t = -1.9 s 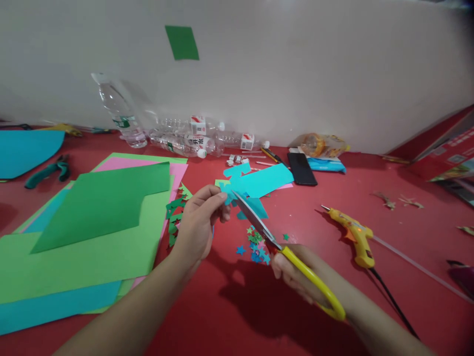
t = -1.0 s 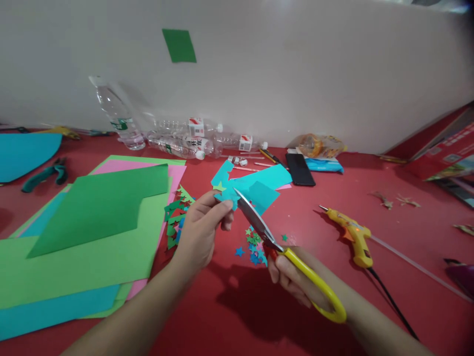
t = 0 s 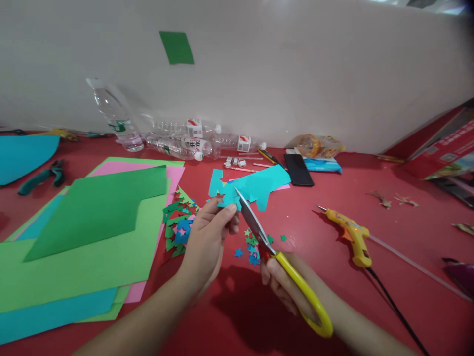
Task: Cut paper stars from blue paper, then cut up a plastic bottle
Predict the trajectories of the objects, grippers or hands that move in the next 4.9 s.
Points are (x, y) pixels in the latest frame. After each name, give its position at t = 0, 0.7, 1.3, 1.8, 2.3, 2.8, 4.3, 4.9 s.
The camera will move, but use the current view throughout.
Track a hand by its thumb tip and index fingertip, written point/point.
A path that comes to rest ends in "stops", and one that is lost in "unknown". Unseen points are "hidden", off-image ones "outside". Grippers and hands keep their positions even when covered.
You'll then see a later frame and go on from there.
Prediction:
left hand: (237, 205)/(235, 206) (239, 207)/(236, 210) (232, 203)/(228, 213) (232, 201)/(234, 209) (225, 199)/(225, 207) (226, 199)/(227, 208) stops
right hand: (261, 256)/(266, 282) (267, 256)/(270, 282) (257, 261)/(275, 278) (259, 255)/(271, 277) (268, 263)/(278, 282) (271, 263)/(279, 285) (261, 262)/(279, 281) (261, 264)/(283, 279)

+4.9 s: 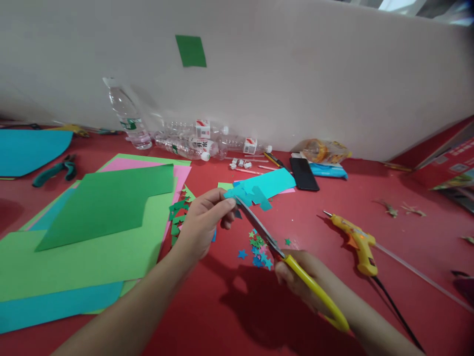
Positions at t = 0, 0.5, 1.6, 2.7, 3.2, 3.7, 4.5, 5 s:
left hand: (235, 202)/(232, 210) (236, 201)/(232, 211) (236, 204)/(234, 214) (240, 205)/(238, 218) (241, 206)/(238, 218) (230, 200)/(225, 211) (236, 200)/(235, 211) (237, 201)/(237, 212)
right hand: (267, 265)/(287, 282) (271, 262)/(287, 282) (278, 263)/(276, 286) (274, 261)/(272, 288) (273, 260)/(274, 286) (266, 262)/(279, 287) (276, 266)/(283, 285) (277, 268)/(284, 285)

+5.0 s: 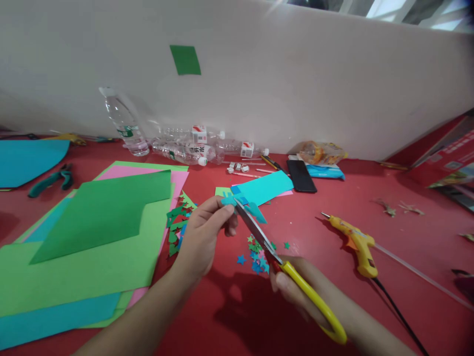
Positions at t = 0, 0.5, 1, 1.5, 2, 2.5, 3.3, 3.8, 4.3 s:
light blue paper with star cutouts: (244, 206) (246, 207) (238, 201) (234, 198) (234, 198) (234, 198) (235, 196) (251, 207) (251, 208)
right hand: (275, 274)/(284, 291) (276, 268)/(287, 292) (272, 268)/(286, 291) (275, 269)/(286, 291) (274, 268)/(286, 290) (272, 269)/(285, 289) (276, 267)/(285, 288) (274, 269)/(277, 289) (269, 265)/(278, 291)

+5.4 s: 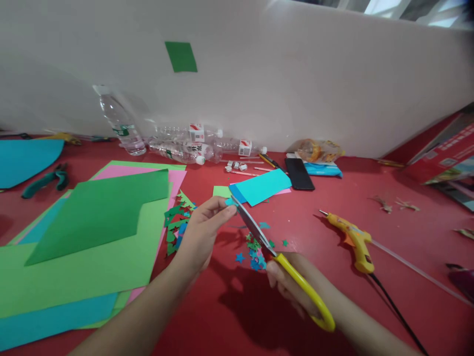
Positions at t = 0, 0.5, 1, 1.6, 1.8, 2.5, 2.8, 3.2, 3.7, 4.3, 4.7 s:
yellow and red handled scissors: (273, 254) (287, 233) (290, 232) (294, 230) (283, 241) (277, 254) stops
small light blue paper star: (230, 203) (260, 243) (267, 254) (270, 240) (245, 212) (233, 202) stops
left hand: (235, 206)/(229, 212) (260, 250)/(256, 258) (259, 268)/(261, 275) (270, 239)/(265, 245) (246, 212)/(245, 218) (236, 207)/(235, 213) (235, 206)/(235, 215) (235, 206)/(235, 214) (237, 207)/(237, 214) (234, 207)/(234, 214) (235, 207)/(233, 215)
right hand: (261, 258)/(272, 280) (264, 246)/(274, 258) unknown

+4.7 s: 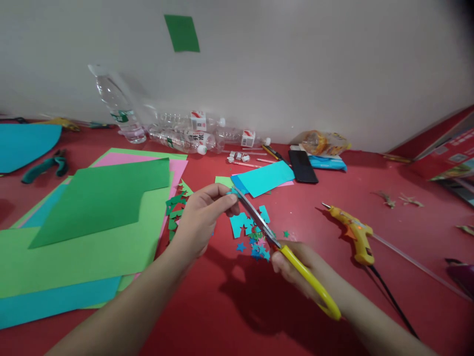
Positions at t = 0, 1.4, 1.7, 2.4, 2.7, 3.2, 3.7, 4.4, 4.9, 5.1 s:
yellow and red handled scissors: (278, 245) (282, 243) (279, 245) (278, 247) (274, 241) (294, 217) (289, 217) (283, 217) (283, 210) (285, 210)
small light blue paper star: (234, 192) (238, 193) (239, 193) (238, 193) (237, 193) (272, 235) hidden hidden hidden hidden
left hand: (237, 196)/(235, 204) (239, 197)/(238, 204) (238, 198)/(237, 206) (237, 199)/(235, 208) (236, 197)/(235, 207) (278, 239)/(273, 246) (241, 223)/(243, 210) (238, 226)/(241, 215) (239, 225)/(239, 213) (242, 217)/(242, 209)
right hand: (269, 252)/(283, 272) (277, 252)/(283, 271) (272, 252)/(275, 275) (269, 253)/(275, 276) (260, 245)/(272, 265) (272, 236)/(278, 246) unknown

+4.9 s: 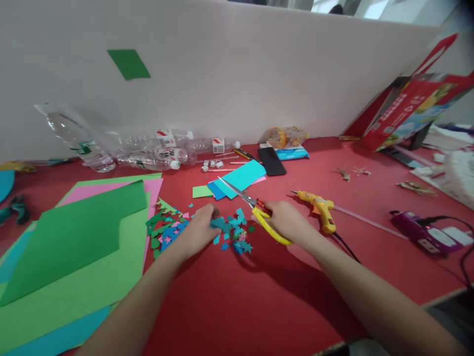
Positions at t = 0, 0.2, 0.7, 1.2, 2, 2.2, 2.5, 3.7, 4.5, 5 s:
light blue paper with star cutouts: (228, 223) (226, 224) (199, 210) (218, 222) (213, 217) (213, 215) (204, 209) (241, 215) stops
pink pencil: (220, 170) (220, 170) (220, 170) (220, 170) (216, 165) (246, 149) (248, 159) (256, 191) (274, 205) (274, 199)
left hand: (219, 229)/(218, 219) (219, 221)/(219, 214) (198, 220)/(197, 215) (212, 223)/(212, 220) (206, 222)/(203, 213) (204, 222)/(201, 217) (192, 213)/(187, 215) (227, 231)/(239, 226) (227, 233)/(236, 229) (225, 235)/(236, 231)
right hand: (253, 213)/(264, 220) (250, 212)/(266, 220) (268, 216)/(264, 211) (262, 204)/(260, 199) (219, 164)/(217, 164) (228, 156)/(223, 156) unknown

